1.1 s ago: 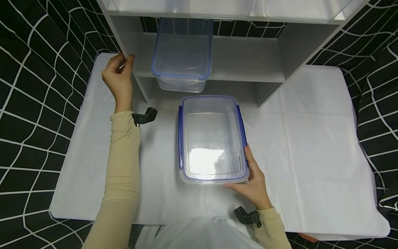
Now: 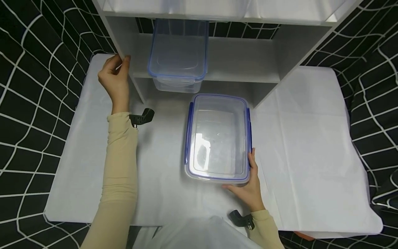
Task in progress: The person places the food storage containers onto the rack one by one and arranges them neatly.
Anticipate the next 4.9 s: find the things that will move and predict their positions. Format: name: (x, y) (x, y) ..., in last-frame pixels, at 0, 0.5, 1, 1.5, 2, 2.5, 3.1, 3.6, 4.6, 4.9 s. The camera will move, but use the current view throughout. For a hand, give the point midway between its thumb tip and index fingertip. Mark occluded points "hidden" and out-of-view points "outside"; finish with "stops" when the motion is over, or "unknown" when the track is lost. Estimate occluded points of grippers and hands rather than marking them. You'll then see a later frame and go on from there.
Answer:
large clear food container with dark blue clips: (219, 139) (219, 136) (220, 134) (232, 133) (228, 135) (227, 133) (227, 131) stops
right hand: (240, 165) (241, 164) (244, 161) (257, 162) (251, 166) (249, 162) (249, 160) (251, 162) (249, 159) (241, 159)

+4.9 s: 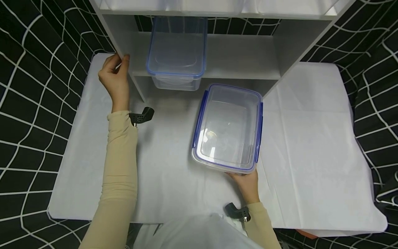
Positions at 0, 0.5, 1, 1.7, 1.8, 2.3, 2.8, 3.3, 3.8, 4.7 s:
large clear food container with dark blue clips: (228, 128) (228, 127) (227, 125) (231, 121) (232, 122) (234, 125) (246, 124) (263, 129) (268, 110) (253, 72)
right hand: (241, 157) (240, 158) (241, 154) (246, 147) (249, 147) (256, 149) (271, 152) (291, 162) (297, 147) (276, 113)

